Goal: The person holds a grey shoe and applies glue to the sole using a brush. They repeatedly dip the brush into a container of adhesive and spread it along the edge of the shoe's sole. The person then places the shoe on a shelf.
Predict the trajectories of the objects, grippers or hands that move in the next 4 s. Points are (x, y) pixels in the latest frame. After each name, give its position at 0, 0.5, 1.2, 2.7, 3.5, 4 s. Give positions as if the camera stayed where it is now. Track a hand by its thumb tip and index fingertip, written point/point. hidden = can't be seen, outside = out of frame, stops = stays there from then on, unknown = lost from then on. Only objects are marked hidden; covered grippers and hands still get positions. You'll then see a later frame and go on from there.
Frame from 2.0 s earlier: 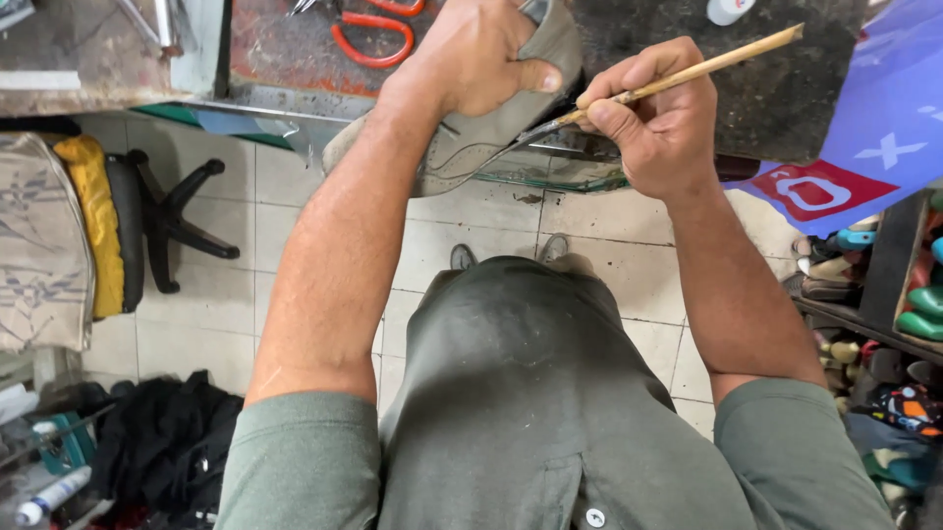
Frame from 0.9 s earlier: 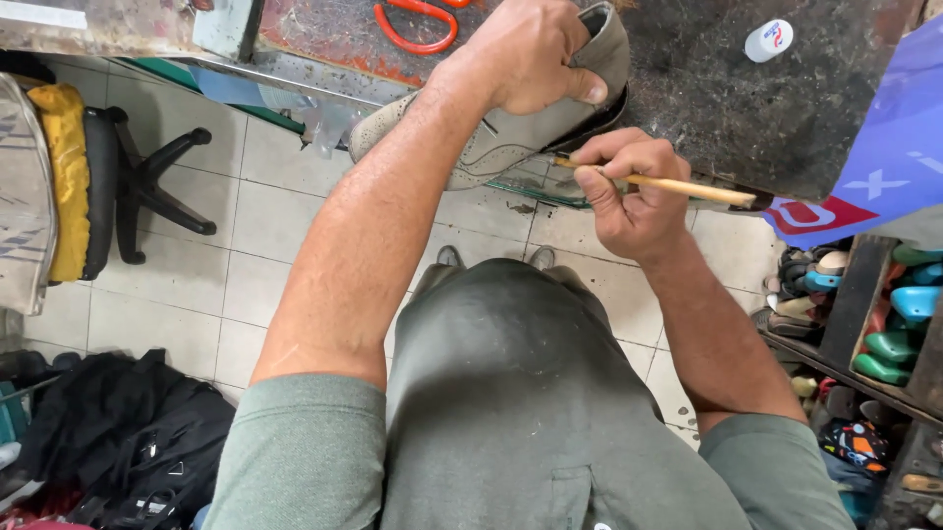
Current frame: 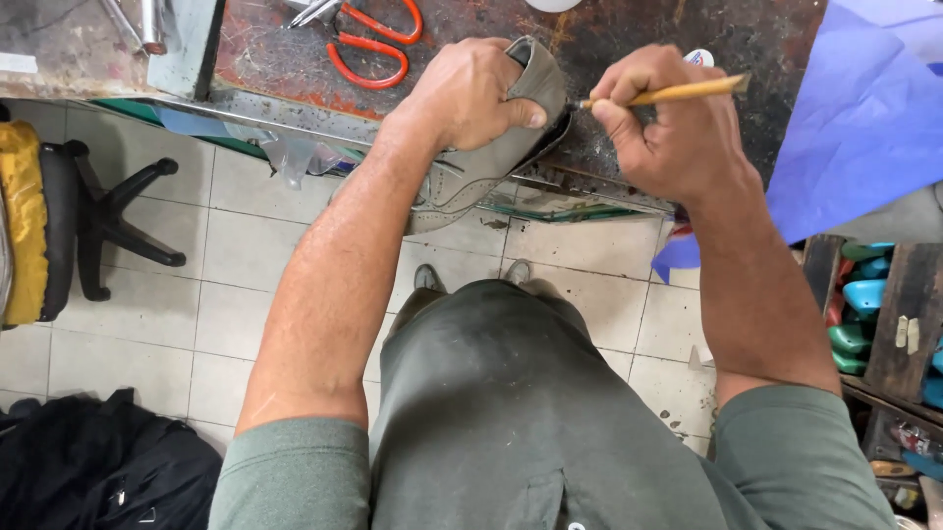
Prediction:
grey brogue shoe: (479, 155) (471, 151) (471, 149) (465, 128) (450, 135) (443, 148)
wooden-handled glue brush: (659, 96) (679, 109) (726, 100) (742, 200) outside outside
left hand: (545, 117)/(489, 105) (546, 122)/(490, 104) (539, 119)/(472, 99) (523, 47)/(465, 51) (467, 124)/(427, 95) (468, 129)/(440, 119)
right hand: (601, 97)/(626, 100) (615, 107)/(631, 117) (664, 94)/(708, 91) (662, 204)/(690, 206) (904, 3)/outside outside

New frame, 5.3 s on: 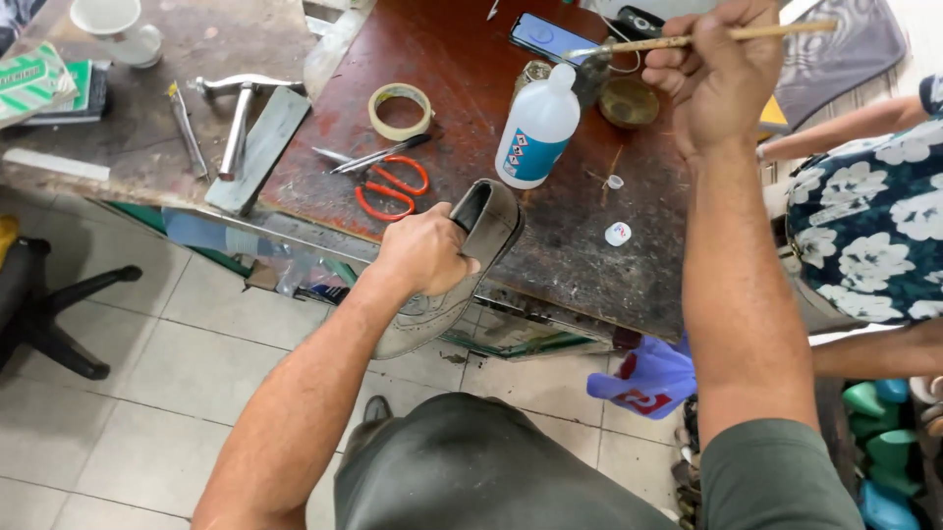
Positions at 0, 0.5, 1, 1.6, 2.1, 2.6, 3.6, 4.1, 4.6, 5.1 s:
grey brogue shoe: (446, 277) (465, 261) (465, 264) (461, 261) (463, 261) (466, 266) (467, 253) stops
wooden-handled glue brush: (701, 38) (678, 40) (602, 35) (596, 43) (645, 45) (635, 119) (617, 248) (574, 275) (603, 239) (575, 273)
left hand: (478, 262)/(450, 263) (481, 242)/(474, 239) (483, 250)/(468, 249) (492, 257)/(472, 245) (497, 258)/(473, 245) (499, 257)/(470, 247) (481, 247)/(452, 240) stops
right hand: (701, 10)/(715, 23) (719, 32)/(691, 31) (579, 57)/(564, 44) (649, 24)/(615, 37) (705, 5)/(692, 15) unknown

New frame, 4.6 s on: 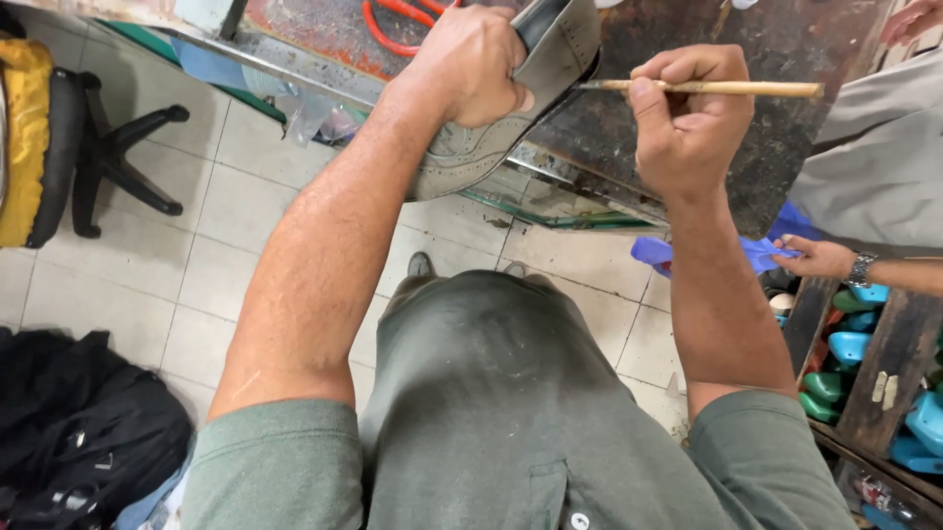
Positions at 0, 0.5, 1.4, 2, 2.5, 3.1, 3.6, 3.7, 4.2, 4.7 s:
grey brogue shoe: (504, 106) (502, 107) (505, 105) (505, 108) (504, 112) (510, 113) (500, 101) (499, 111) (452, 216) (406, 255)
wooden-handled glue brush: (697, 87) (644, 138) (580, 219) (566, 237) (606, 193) (677, 115) (673, 90) (677, 132) (667, 323) (828, 372)
left hand: (520, 100)/(484, 83) (524, 101)/(482, 82) (529, 96)/(489, 86) (533, 99)/(499, 91) (537, 95)/(496, 93) (529, 103)/(490, 86) (529, 104)/(492, 94) (530, 120)/(486, 110) (431, 229)/(458, 180) (394, 263)/(427, 222)
right hand: (637, 79)/(665, 80) (595, 123)/(613, 132) (549, 194)/(558, 208) (535, 208)/(546, 220) (551, 180)/(564, 194) (632, 86)/(643, 108) (635, 70)/(642, 91) (643, 101)/(646, 128) (630, 300)/(649, 320) (748, 338)/(727, 342)

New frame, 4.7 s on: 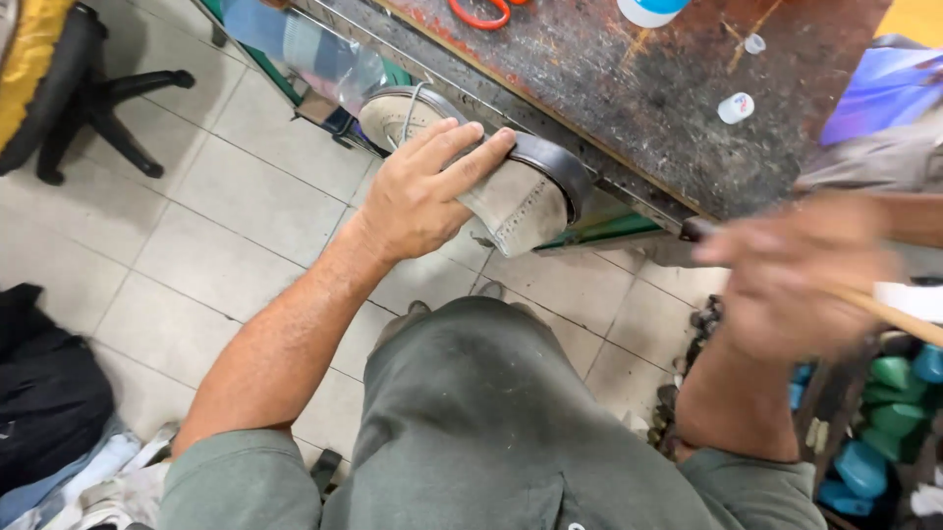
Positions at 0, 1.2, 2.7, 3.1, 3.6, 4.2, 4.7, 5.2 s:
grey brogue shoe: (479, 169) (653, 134) (664, 119) (662, 118) stops
wooden-handled glue brush: (840, 291) (728, 205) (841, 229) (838, 207) (864, 220) (828, 213) (859, 215) (846, 204)
left hand: (466, 175)/(506, 140) (716, 222)/(708, 210) (735, 194)/(725, 194) (733, 196)/(724, 190) (734, 194)/(725, 189) (733, 194)/(724, 191) (732, 185)/(725, 191) (728, 187)/(725, 192)
right hand: (770, 272)/(756, 270) (705, 210)/(745, 158) (791, 192)/(807, 212) (789, 171)/(788, 196) (822, 189)/(802, 205) (785, 186)/(792, 206) (799, 186)/(812, 203) (790, 179)/(803, 196)

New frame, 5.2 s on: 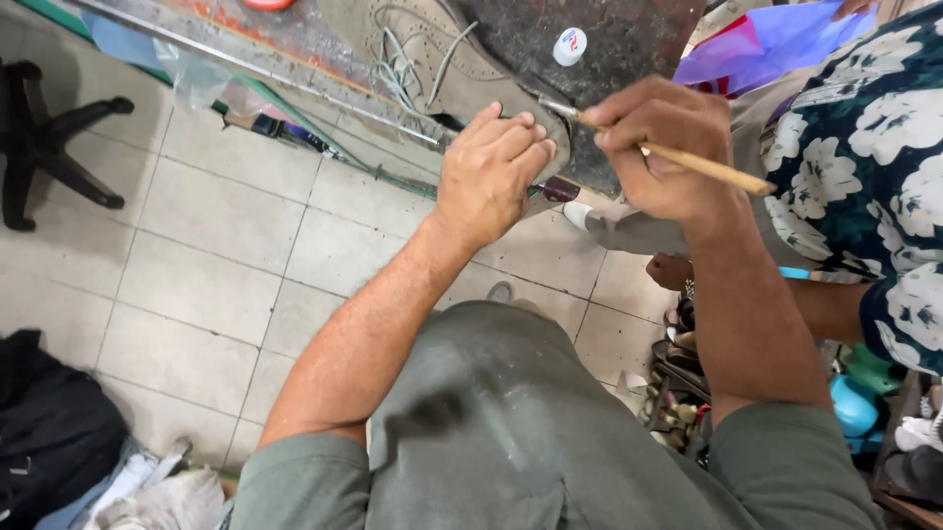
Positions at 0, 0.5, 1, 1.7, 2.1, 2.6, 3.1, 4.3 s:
wooden-handled glue brush: (656, 147) (706, 160) (669, 147) (669, 129) (634, 186) outside outside outside
left hand: (546, 145)/(550, 150) (537, 143)/(549, 150) (540, 141)/(549, 152) (545, 140)/(549, 148) (547, 139)/(549, 151) (541, 148)/(547, 151) (538, 163)/(548, 151) (539, 159)/(550, 147)
right hand: (595, 127)/(610, 145) (629, 141)/(651, 158) (605, 126)/(622, 143) (592, 110)/(607, 128) (592, 145)/(591, 167) outside outside outside

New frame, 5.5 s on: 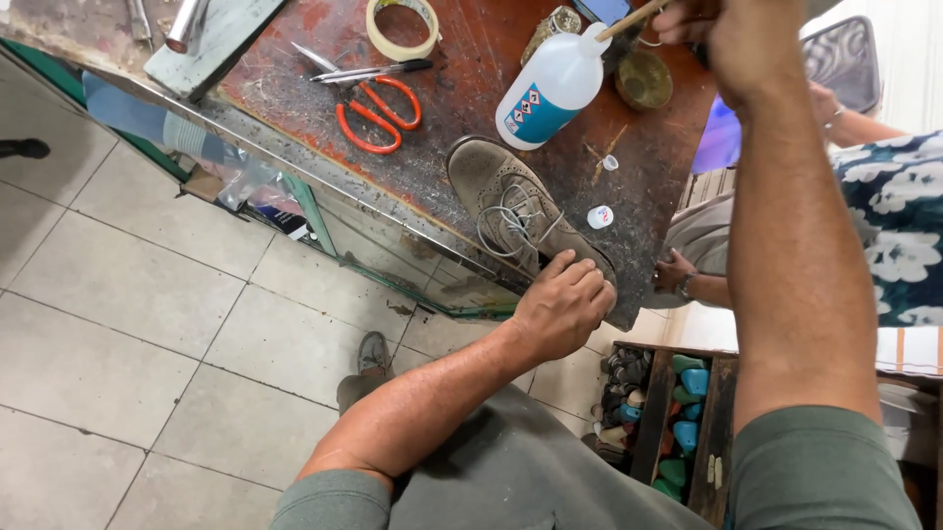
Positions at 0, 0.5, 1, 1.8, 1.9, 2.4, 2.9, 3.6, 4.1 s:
grey brogue shoe: (530, 224) (532, 223) (527, 219) (533, 217) (530, 216) (532, 217) (540, 216) (547, 383) (408, 464)
wooden-handled glue brush: (637, 16) (740, 17) (813, 209) (717, 313) (708, 311) (695, 292) (757, 337) (646, 402) (496, 442)
left hand: (597, 301)/(603, 293) (598, 299)/(603, 295) (604, 291)/(606, 290) (598, 291)/(607, 288) (599, 291)/(606, 287) (600, 289)/(606, 286) (594, 289)/(607, 287) (611, 478)/(607, 454) outside/(416, 524)
right hand: outside outside/(758, 4) (822, 220)/(822, 214) (679, 297)/(697, 298) (671, 295)/(688, 298) (656, 277)/(666, 280) (700, 320)/(710, 327) (557, 429)/(591, 352) (483, 479)/(444, 423)

